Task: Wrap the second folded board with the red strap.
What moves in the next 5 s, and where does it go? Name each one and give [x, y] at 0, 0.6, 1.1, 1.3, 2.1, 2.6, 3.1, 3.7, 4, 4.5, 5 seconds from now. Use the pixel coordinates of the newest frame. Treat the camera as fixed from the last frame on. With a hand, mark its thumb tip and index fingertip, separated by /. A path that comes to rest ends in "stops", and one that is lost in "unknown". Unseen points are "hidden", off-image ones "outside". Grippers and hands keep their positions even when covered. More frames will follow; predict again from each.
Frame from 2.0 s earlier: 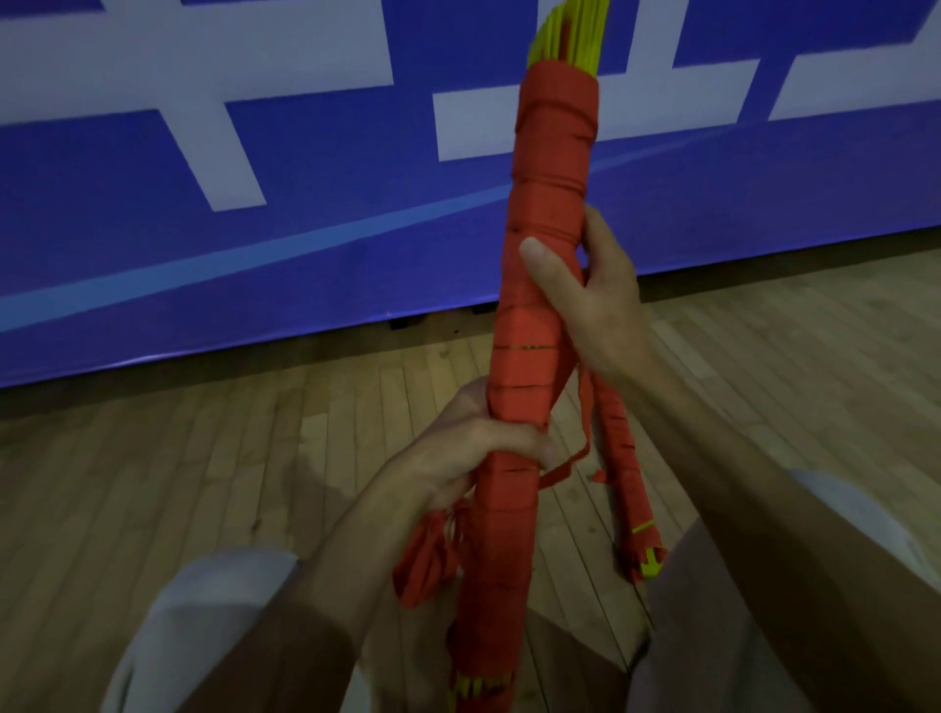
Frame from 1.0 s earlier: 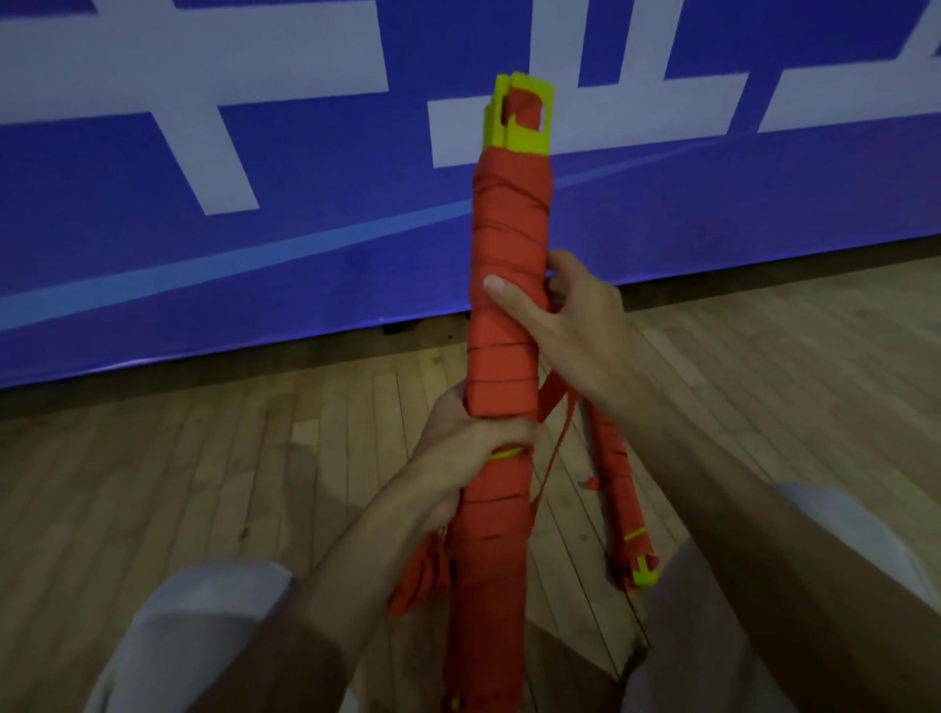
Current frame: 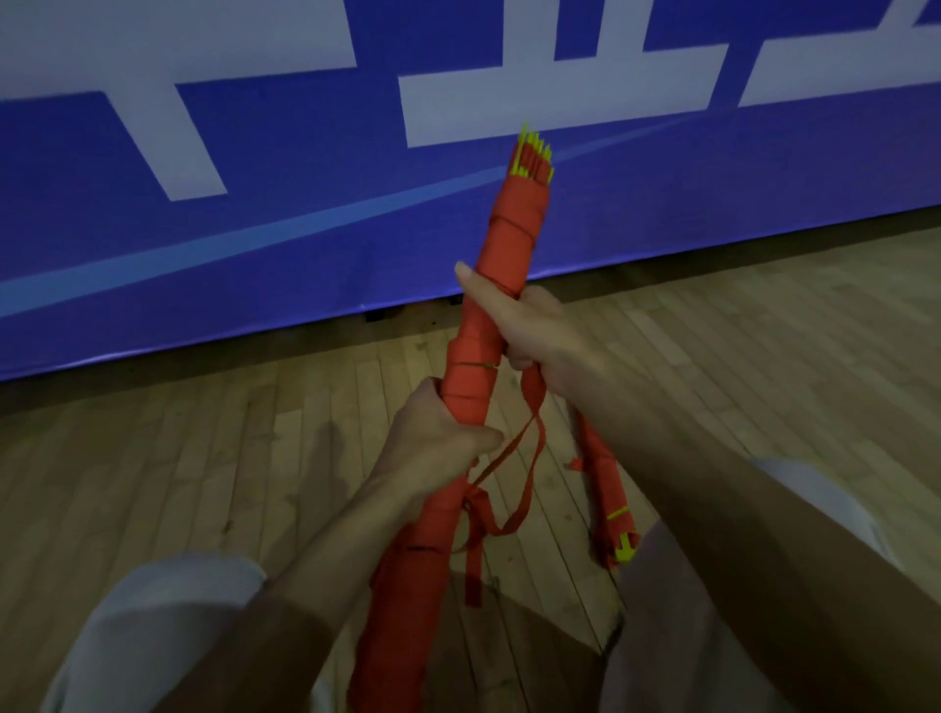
yellow folded board wrapped in red: [468, 390] [446, 383] [475, 388] [466, 385] [478, 376] [459, 396] [473, 375] [468, 375] [463, 326] [474, 348] [450, 354]
red strap: [529, 463] [374, 574] [528, 456] [526, 457] [515, 450] [509, 447] [378, 560] [511, 458] [505, 389] [514, 444] [494, 420]
left hand: [506, 436]/[474, 403] [469, 425]/[526, 395] [526, 422]/[470, 379] [480, 432]/[464, 388] [509, 400]/[473, 368] [493, 447]/[474, 409] [503, 427]/[515, 410] [485, 444]/[464, 386] [484, 450]/[486, 386] [508, 428]/[487, 393] [489, 413]/[478, 372]
right hand: [455, 269]/[488, 313] [439, 260]/[413, 293] [490, 272]/[506, 311] [481, 266]/[500, 310] [478, 271]/[482, 274] [448, 297]/[475, 320] [460, 261]/[470, 295] [463, 272]/[494, 293] [454, 266]/[496, 240] [449, 284]/[465, 301] [480, 250]/[483, 309]

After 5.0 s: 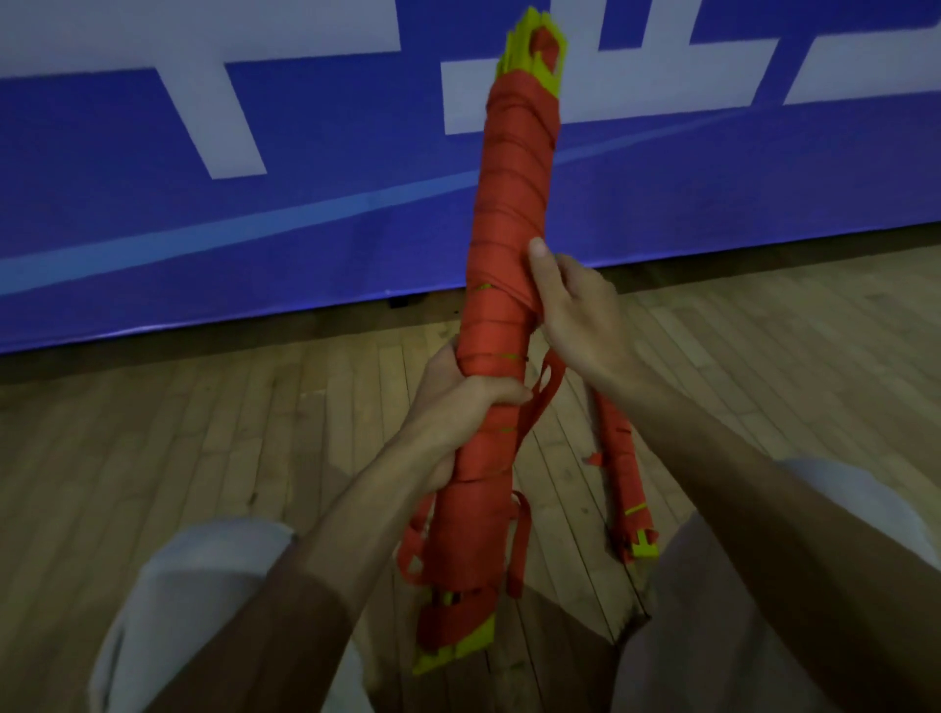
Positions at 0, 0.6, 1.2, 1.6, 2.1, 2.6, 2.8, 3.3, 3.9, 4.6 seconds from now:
yellow folded board wrapped in red: [496, 338] [508, 364] [512, 379] [476, 343] [495, 348] [500, 353] [520, 349] [496, 354] [520, 342] [488, 325]
red strap: [537, 404] [551, 403] [541, 461] [539, 414] [552, 402] [545, 429] [555, 399] [544, 426] [423, 535] [536, 417]
left hand: [531, 398]/[521, 358] [548, 393]/[564, 391] [534, 445]/[511, 409] [522, 397]/[525, 389] [531, 417]/[534, 399] [523, 410]/[513, 396] [540, 407]/[552, 391] [527, 421]/[509, 394] [549, 415]/[570, 395] [534, 397]/[519, 360]
right hand: [532, 237]/[531, 295] [500, 276]/[503, 323] [514, 280]/[523, 318] [489, 274]/[523, 338] [536, 235]/[581, 283] [511, 263]/[517, 312] [531, 254]/[555, 295] [496, 261]/[539, 319] [507, 241]/[493, 265] [497, 251]/[508, 233]

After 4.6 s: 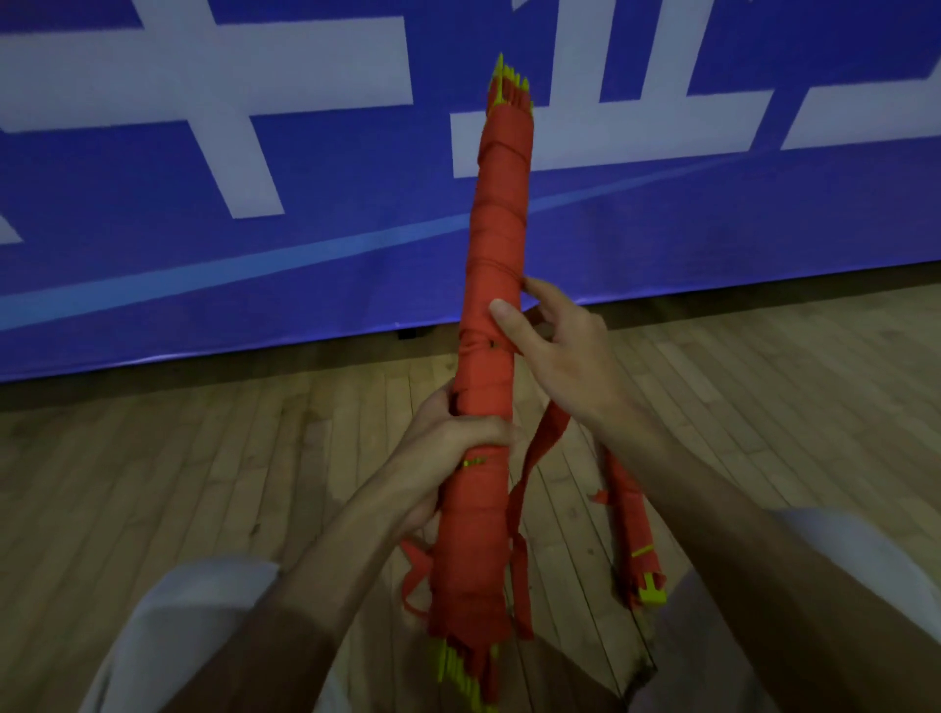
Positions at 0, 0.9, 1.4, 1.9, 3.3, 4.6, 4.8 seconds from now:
yellow folded board wrapped in red: [485, 368] [514, 404] [484, 379] [502, 393] [409, 422] [439, 403] [433, 412]
red strap: [532, 459] [558, 489] [512, 490] [550, 506] [491, 525] [516, 516] [522, 535]
left hand: [529, 439]/[516, 401] [534, 479]/[487, 416] [501, 467]/[513, 420] [525, 480]/[481, 424] [410, 319]/[410, 342] [404, 293]/[417, 312] [452, 326]/[422, 338]
right hand: [495, 297]/[507, 278] [517, 326]/[528, 349] [464, 330]/[476, 345] [476, 330]/[503, 343] [379, 485]/[406, 415] [408, 434]/[445, 447] [399, 459]/[467, 461]

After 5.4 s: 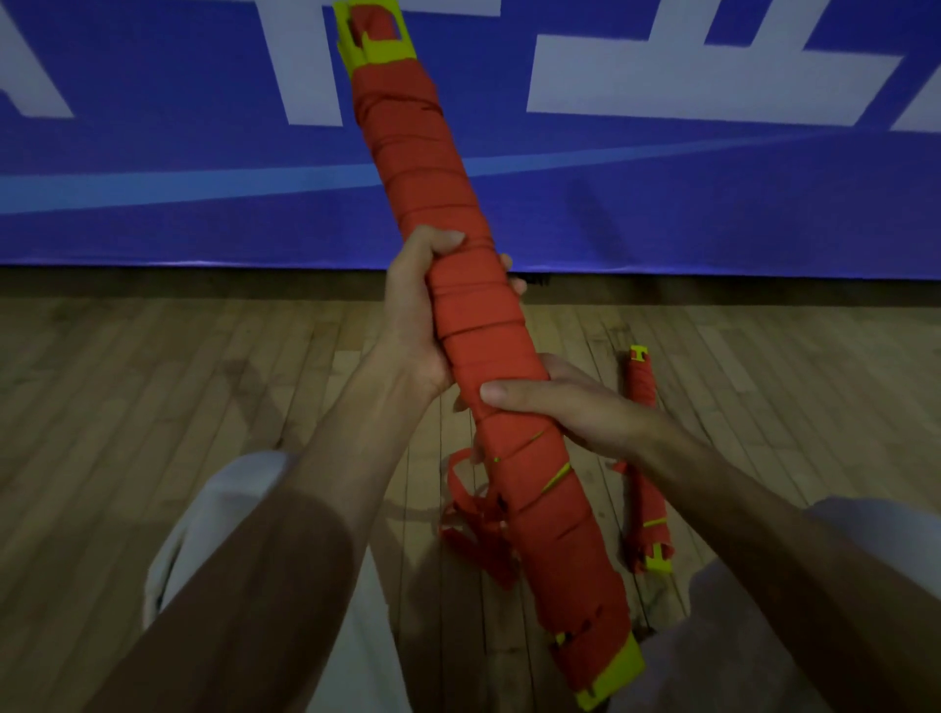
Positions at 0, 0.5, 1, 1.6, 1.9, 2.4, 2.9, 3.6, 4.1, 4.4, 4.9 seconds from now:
yellow folded board wrapped in red: [485, 341] [491, 344] [469, 343] [486, 342] [471, 369] [477, 345] [480, 369] [477, 338] [476, 369] [472, 352] [494, 339]
red strap: [478, 522] [505, 522] [546, 466] [495, 538] [486, 559] [482, 539] [486, 562] [485, 545] [549, 482] [549, 485] [506, 557]
left hand: [474, 237]/[501, 256] [520, 264]/[461, 277] [489, 269]/[505, 267] [512, 261]/[476, 267] [476, 267]/[452, 287] [454, 206]/[488, 241] [510, 274]/[463, 295] [469, 229]/[492, 237] [507, 285]/[447, 283] [505, 279]/[441, 258] [486, 245]/[518, 247]
right hand: [476, 393]/[461, 398] [459, 408]/[515, 384] [463, 417]/[479, 415] [450, 412]/[503, 383] [451, 441]/[503, 395] [464, 410]/[466, 400] [450, 425]/[501, 418] [465, 416]/[461, 408] [443, 419]/[502, 424] [461, 409]/[532, 413] [484, 382]/[470, 404]

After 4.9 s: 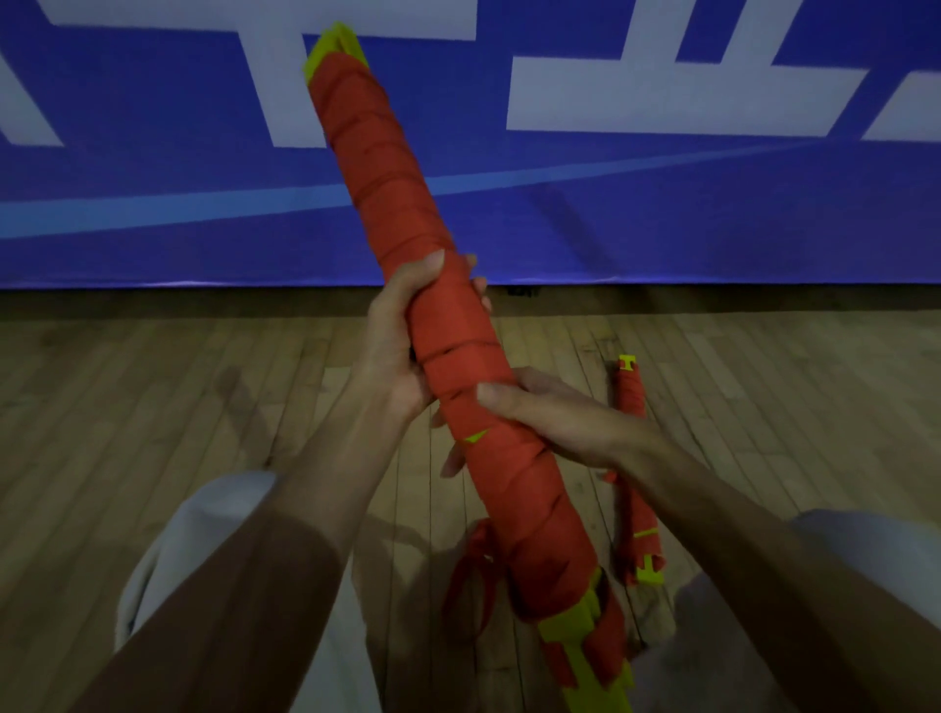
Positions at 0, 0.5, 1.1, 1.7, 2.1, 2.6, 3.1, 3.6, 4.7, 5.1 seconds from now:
yellow folded board wrapped in red: [460, 356] [464, 351] [449, 355] [452, 342] [427, 338] [457, 308] [418, 340] [419, 326] [397, 301] [445, 302]
red strap: [473, 573] [498, 584] [460, 563] [500, 551] [533, 465] [531, 500] [502, 533] [470, 569] [425, 554] [449, 584]
left hand: [450, 264]/[480, 266] [515, 303]/[447, 291] [425, 273]/[449, 239] [484, 280]/[411, 287] [438, 290]/[421, 266] [478, 272]/[463, 265] [460, 287]/[424, 287] [407, 263]/[442, 250] [409, 261]/[433, 252] [456, 243]/[474, 269]
right hand: [449, 399]/[442, 420] [440, 457]/[496, 414] [459, 423]/[425, 431] [442, 427]/[500, 400] [441, 408]/[457, 407] [443, 443]/[443, 431] [420, 428]/[479, 414] [440, 395]/[426, 413] [453, 392]/[460, 435] [439, 419]/[438, 409]

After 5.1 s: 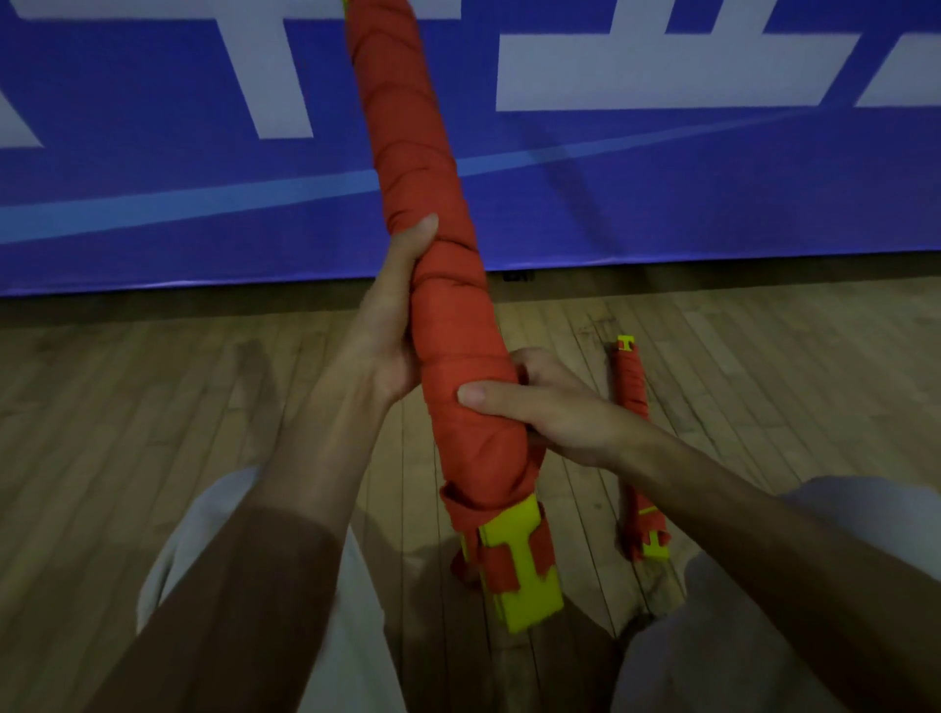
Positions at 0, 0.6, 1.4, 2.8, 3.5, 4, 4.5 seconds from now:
yellow folded board wrapped in red: [445, 287] [413, 316] [433, 270] [396, 315] [463, 311] [559, 365] [548, 356]
red strap: [465, 566] [477, 536] [496, 529] [534, 573] [559, 495] [607, 403] [668, 388]
left hand: [454, 227]/[473, 252] [446, 275]/[421, 281] [454, 249]/[432, 244] [434, 283]/[411, 289] unknown
right hand: [446, 404]/[444, 395] [437, 379]/[484, 388] [435, 399]/[471, 370] [444, 396]/[451, 407] [444, 329]/[485, 263] [562, 238]/[602, 269] [634, 213]/[600, 237]

